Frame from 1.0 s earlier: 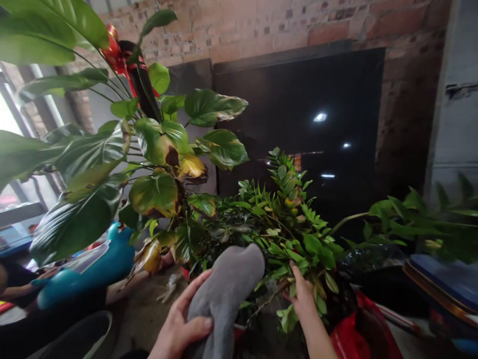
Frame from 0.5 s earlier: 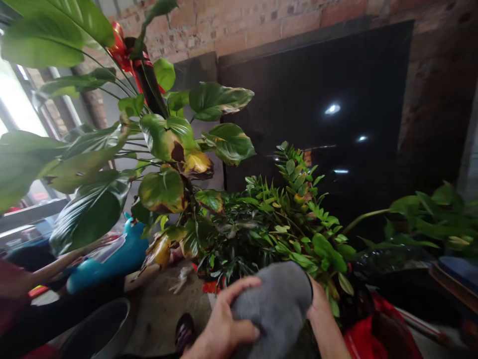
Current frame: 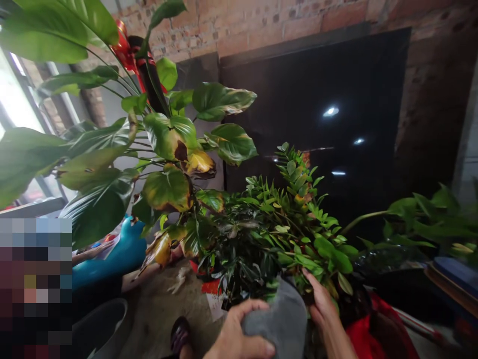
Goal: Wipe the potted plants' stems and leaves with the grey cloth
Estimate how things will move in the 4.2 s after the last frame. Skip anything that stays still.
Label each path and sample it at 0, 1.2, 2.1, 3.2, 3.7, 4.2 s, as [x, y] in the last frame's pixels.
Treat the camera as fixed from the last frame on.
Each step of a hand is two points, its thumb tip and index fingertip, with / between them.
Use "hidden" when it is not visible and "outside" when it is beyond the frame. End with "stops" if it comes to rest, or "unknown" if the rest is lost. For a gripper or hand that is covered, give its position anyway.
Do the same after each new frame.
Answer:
grey cloth: [280, 321] [246, 261] [251, 310] [212, 321] [210, 315] [215, 303]
left hand: [267, 342]/[264, 303] [247, 257]/[238, 228] [228, 339]/[243, 292] [204, 329]/[203, 301] [210, 306]/[209, 285] [218, 296]/[213, 273]

